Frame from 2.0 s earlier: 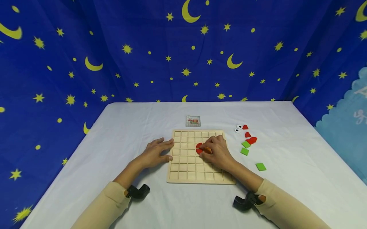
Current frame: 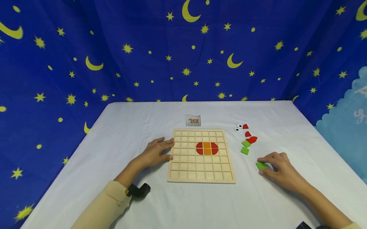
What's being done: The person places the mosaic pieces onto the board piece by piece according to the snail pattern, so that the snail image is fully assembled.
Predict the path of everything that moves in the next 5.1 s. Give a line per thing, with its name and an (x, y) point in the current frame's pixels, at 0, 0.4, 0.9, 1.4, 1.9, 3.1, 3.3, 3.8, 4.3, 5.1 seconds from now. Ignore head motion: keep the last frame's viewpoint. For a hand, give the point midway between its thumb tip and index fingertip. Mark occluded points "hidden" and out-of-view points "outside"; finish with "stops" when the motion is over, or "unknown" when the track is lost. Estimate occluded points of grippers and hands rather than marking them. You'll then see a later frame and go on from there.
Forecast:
green square tile: (261, 166) (261, 167) (261, 167) (248, 162) (225, 159) (208, 158) stops
right hand: (257, 167) (260, 168) (260, 168) (247, 164) (224, 160) (206, 159) (206, 159) (213, 155) (240, 144) (258, 139)

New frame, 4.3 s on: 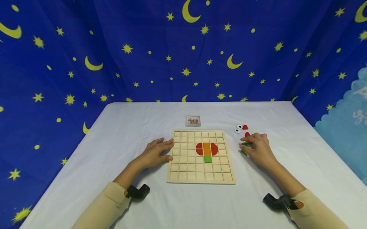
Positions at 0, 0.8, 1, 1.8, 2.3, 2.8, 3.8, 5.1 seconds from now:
red quarter-circle tile: (254, 139) (254, 139) (254, 139) (247, 136) (249, 137) (246, 140) (216, 158) (216, 160)
right hand: (240, 144) (258, 139) (256, 139) (246, 137) (248, 138) (245, 143) (213, 159) (224, 158)

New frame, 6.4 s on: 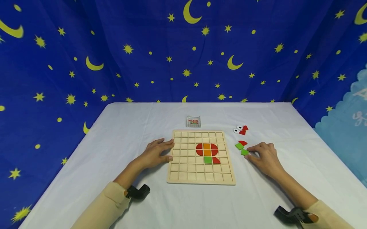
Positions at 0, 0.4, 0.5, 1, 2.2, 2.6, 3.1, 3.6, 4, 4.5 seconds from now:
green square tile: (245, 152) (245, 152) (244, 152) (227, 155) (200, 159) stops
right hand: (246, 154) (246, 154) (245, 154) (228, 157) (200, 160) (199, 160) (199, 160) (224, 151) (245, 148) (246, 146)

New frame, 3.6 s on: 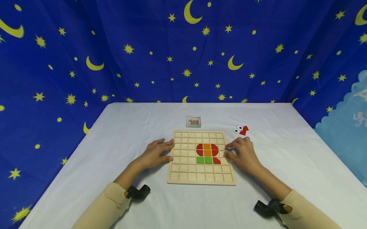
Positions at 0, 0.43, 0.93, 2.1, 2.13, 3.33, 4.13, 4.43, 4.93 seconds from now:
red quarter-circle tile: (243, 143) (243, 143) (244, 143) (239, 141) (239, 141) (200, 158) (192, 159) stops
right hand: (224, 151) (245, 148) (247, 147) (241, 142) (241, 142) (201, 160) (192, 161) (192, 161) (199, 155)

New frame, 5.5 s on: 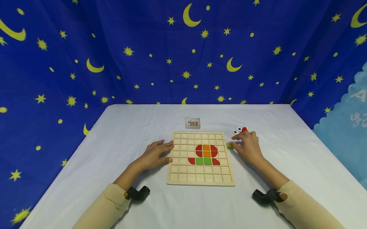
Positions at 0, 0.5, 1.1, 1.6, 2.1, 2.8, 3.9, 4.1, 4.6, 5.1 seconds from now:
green square tile: (229, 146) (230, 146) (230, 146) (227, 145) (210, 149) (192, 152) stops
right hand: (230, 142) (233, 145) (231, 147) (228, 147) (210, 151) (192, 153) (204, 146) (218, 140) (240, 138) (246, 136)

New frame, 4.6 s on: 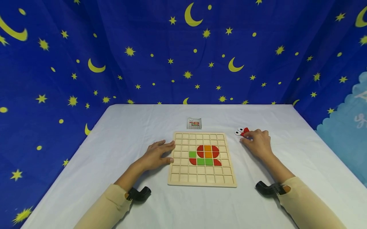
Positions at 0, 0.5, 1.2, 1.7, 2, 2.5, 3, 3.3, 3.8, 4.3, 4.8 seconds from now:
red quarter-circle tile: (243, 134) (246, 135) (246, 134) (243, 138) (243, 138) (243, 137) (233, 139) (218, 142) (197, 145) (192, 145) (191, 147)
right hand: (242, 138) (248, 137) (245, 134) (246, 141) (243, 139) (242, 138) (232, 141) (216, 144) (195, 146) (190, 147) (189, 148)

